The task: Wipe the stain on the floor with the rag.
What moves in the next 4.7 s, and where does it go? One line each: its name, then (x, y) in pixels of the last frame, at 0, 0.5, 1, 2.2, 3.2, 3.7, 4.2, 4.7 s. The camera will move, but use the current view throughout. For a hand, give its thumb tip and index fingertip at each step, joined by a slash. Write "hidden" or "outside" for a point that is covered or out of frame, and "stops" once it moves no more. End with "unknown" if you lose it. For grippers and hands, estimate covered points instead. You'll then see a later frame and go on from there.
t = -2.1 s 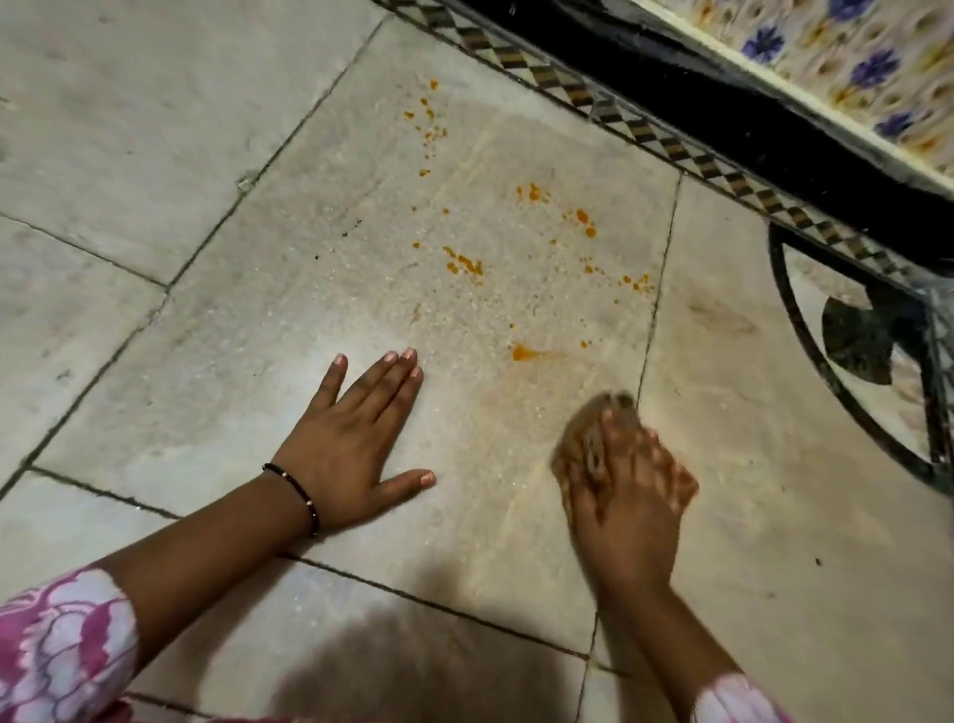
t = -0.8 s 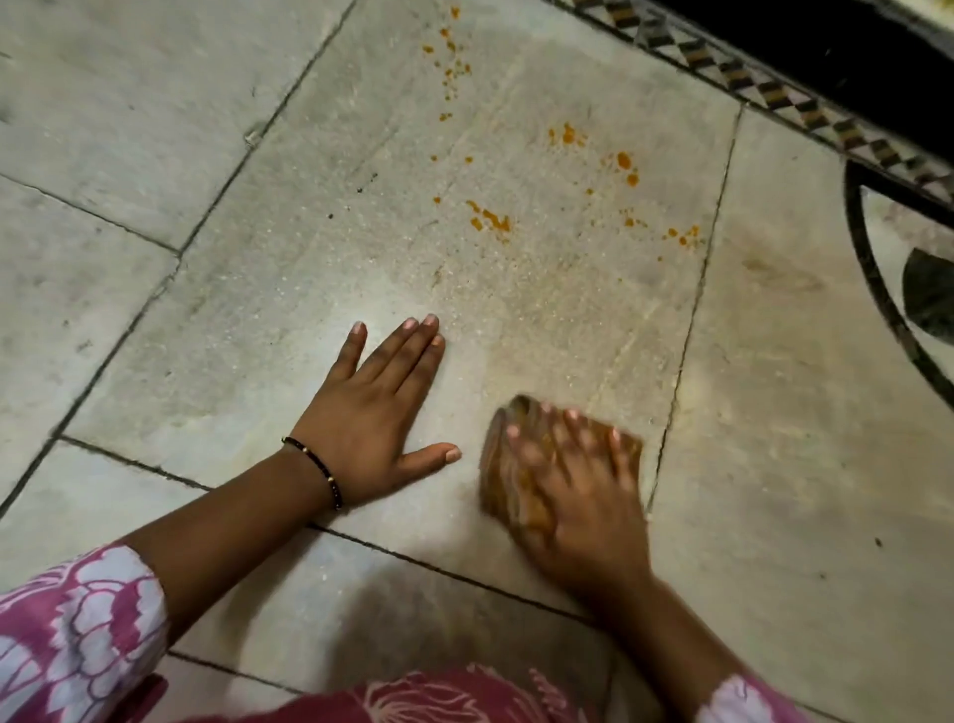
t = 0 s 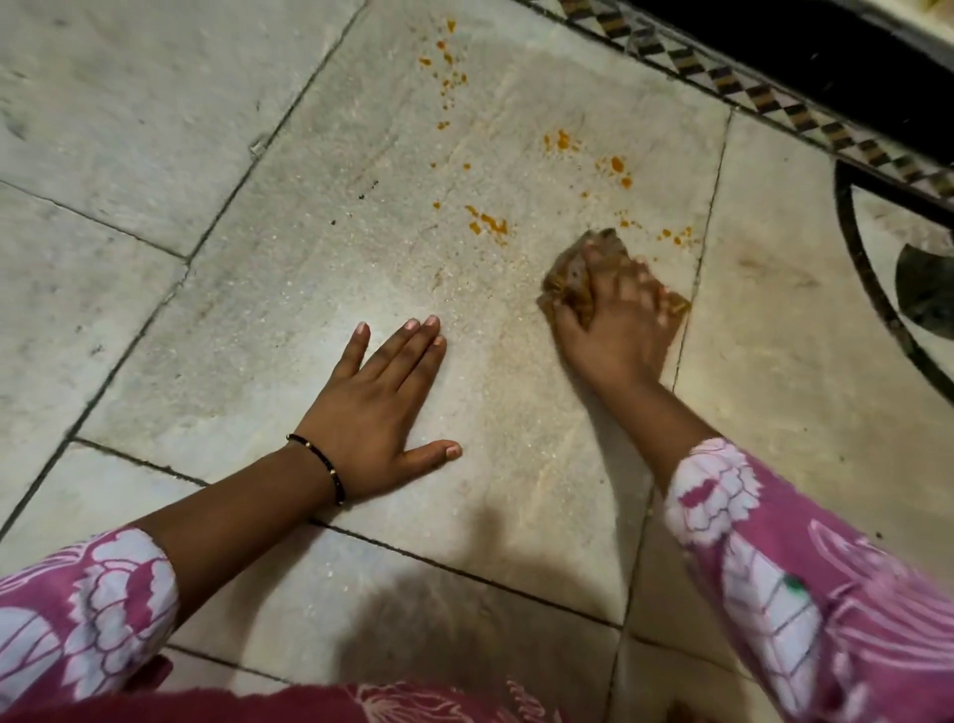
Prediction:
mustard-brown patterned rag: (608, 289) (663, 326) (555, 443) (580, 356) (464, 345) (533, 387) (603, 398) (558, 263)
left hand: (460, 439)/(436, 340) (464, 438)/(437, 341) (462, 439)/(437, 339) (360, 369)/(324, 288) (395, 284)/(362, 215) (391, 275)/(359, 210) (337, 266)/(296, 214) (324, 264)/(291, 218)
right hand: (549, 302)/(589, 255) (613, 325)/(647, 277) (564, 396)/(527, 363) (434, 411)/(401, 328) (417, 317)/(475, 246) (469, 404)/(476, 329) (528, 387)/(537, 323) (496, 234)/(510, 178)

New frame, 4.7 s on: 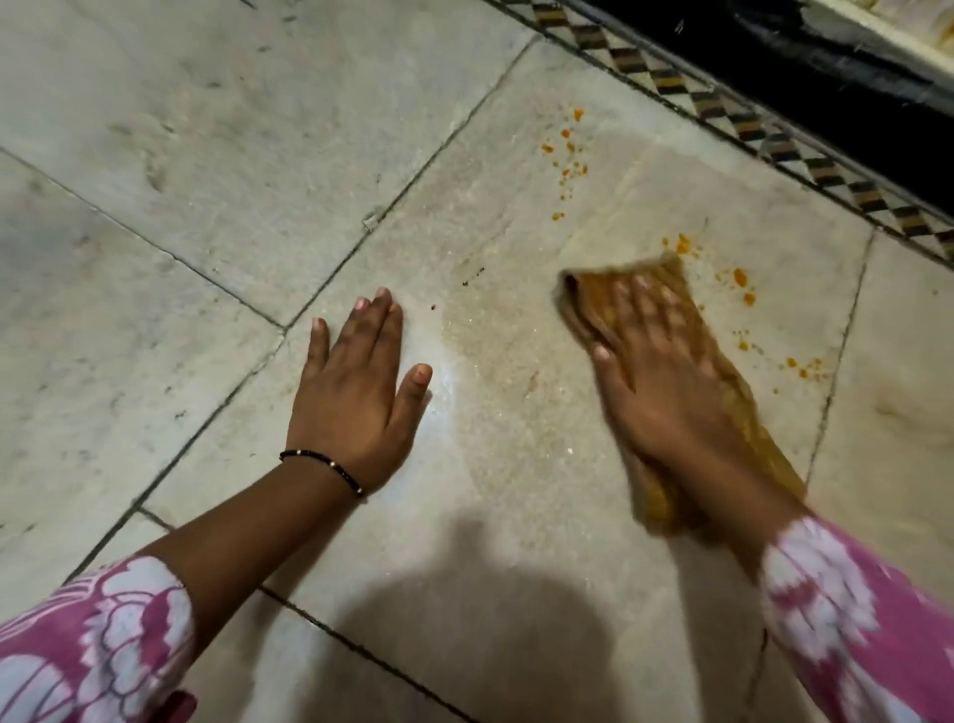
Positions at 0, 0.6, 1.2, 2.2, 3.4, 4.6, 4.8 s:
mustard-brown patterned rag: (674, 394) (612, 478) (762, 421) (820, 595) (728, 508) (685, 430) (762, 430)
left hand: (422, 362)/(393, 301) (429, 370)/(393, 304) (572, 360)/(554, 280) (570, 362)/(555, 280) (570, 361)/(556, 281) (534, 316)/(504, 240) (471, 277)/(421, 207)
right hand: (604, 344)/(626, 285) (524, 441)/(547, 366) (686, 354)/(722, 314) (770, 517)/(806, 460) (666, 462)/(677, 389) (618, 375)/(617, 315) (683, 406)/(673, 342)

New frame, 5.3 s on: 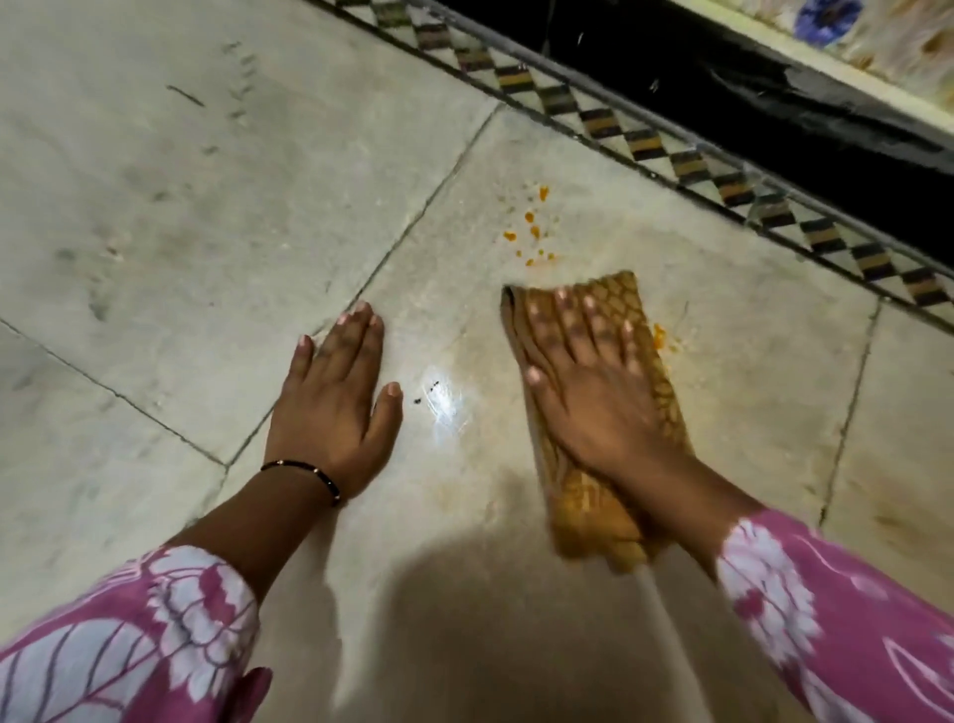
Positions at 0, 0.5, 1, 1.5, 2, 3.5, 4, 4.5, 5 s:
mustard-brown patterned rag: (596, 414) (591, 345) (657, 297) (614, 324) (625, 406) (665, 480) (566, 538) (564, 554) (675, 534)
left hand: (391, 383)/(374, 316) (401, 386)/(376, 319) (399, 380)/(375, 316) (399, 381)/(375, 317) (399, 379)/(377, 316) (402, 411)/(365, 326) (381, 525)/(320, 416) (384, 529)/(330, 418) (626, 532)/(601, 421)
right hand: (533, 369)/(536, 305) (538, 289)/(569, 240) (609, 235)/(647, 190) (560, 282)/(564, 223) (562, 371)/(569, 305) (605, 410)/(670, 352) (487, 499)/(486, 424) (482, 508)/(488, 434) (616, 458)/(639, 400)

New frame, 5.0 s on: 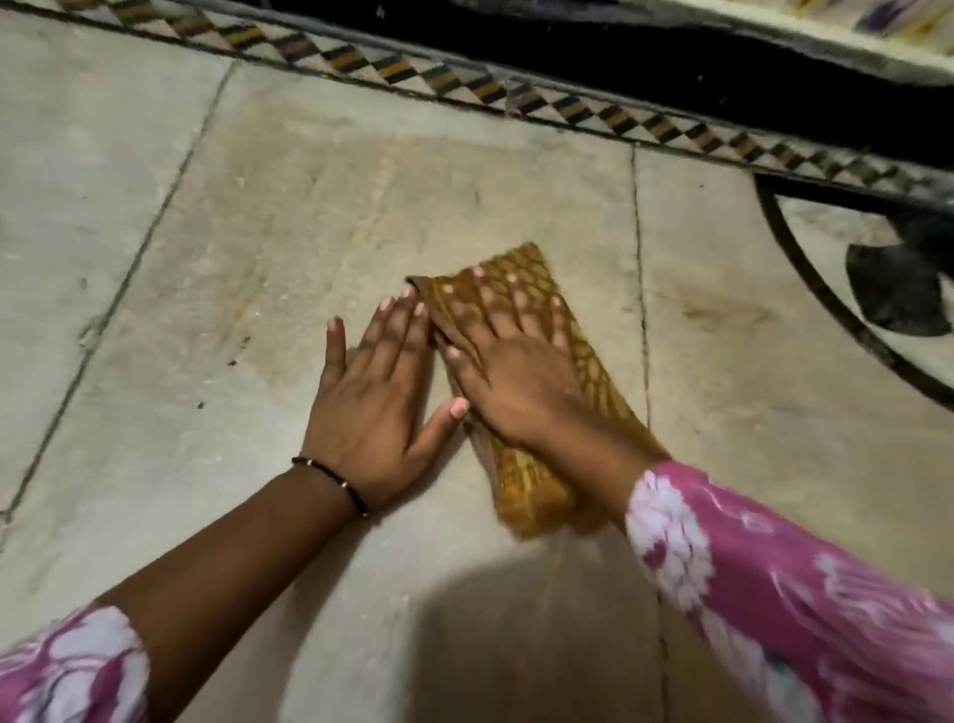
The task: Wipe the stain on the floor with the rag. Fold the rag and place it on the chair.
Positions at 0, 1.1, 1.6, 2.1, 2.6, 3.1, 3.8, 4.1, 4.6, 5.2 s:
mustard-brown patterned rag: (528, 388) (786, 423) (882, 587) (787, 504) hidden hidden hidden hidden hidden hidden
left hand: (465, 391)/(418, 308) (629, 416)/(567, 313) (655, 464)/(608, 361) (665, 465)/(617, 356) unknown
right hand: (449, 341)/(454, 283) (770, 351)/(813, 327) (821, 501)/(869, 452) (752, 433)/(725, 393) unknown

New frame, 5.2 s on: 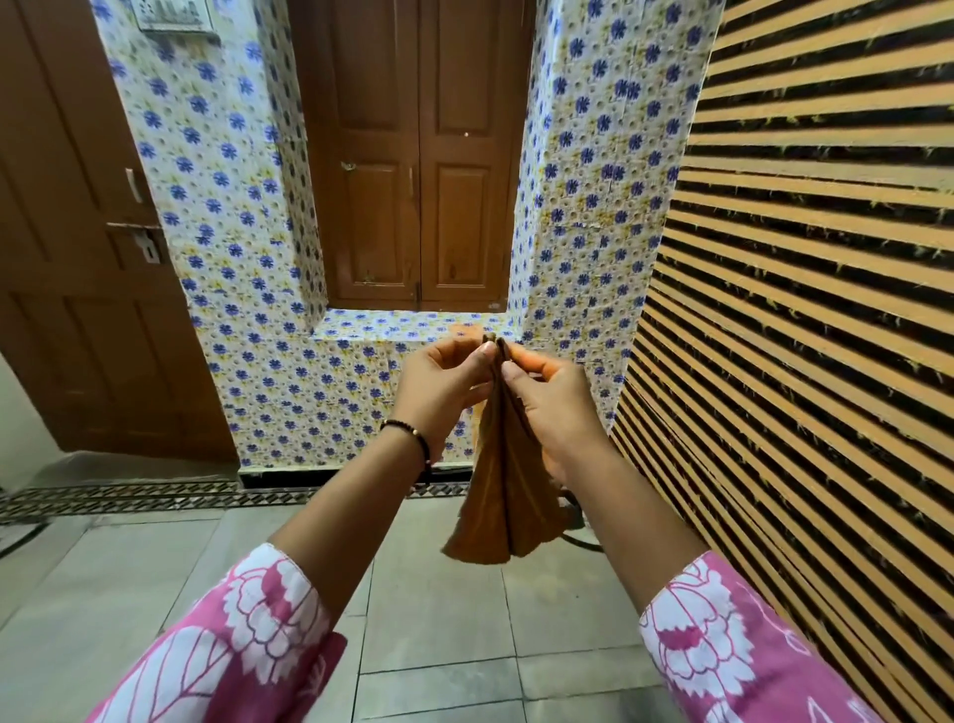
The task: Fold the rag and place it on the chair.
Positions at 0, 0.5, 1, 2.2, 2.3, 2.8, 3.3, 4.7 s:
mustard-brown patterned rag: (504, 462) (495, 396) (514, 407) (491, 418) (486, 421) (514, 545) outside hidden
left hand: (493, 350)/(497, 347) (482, 295)/(491, 285) (455, 320)/(488, 361) (449, 390)/(451, 351) (448, 386)/(443, 365) (468, 457)/(481, 486) outside unknown
right hand: (504, 367)/(495, 342) (527, 382)/(555, 348) (534, 356)/(508, 357) (534, 395)/(531, 366) (531, 388)/(536, 376) (544, 534)/(538, 512) outside unknown

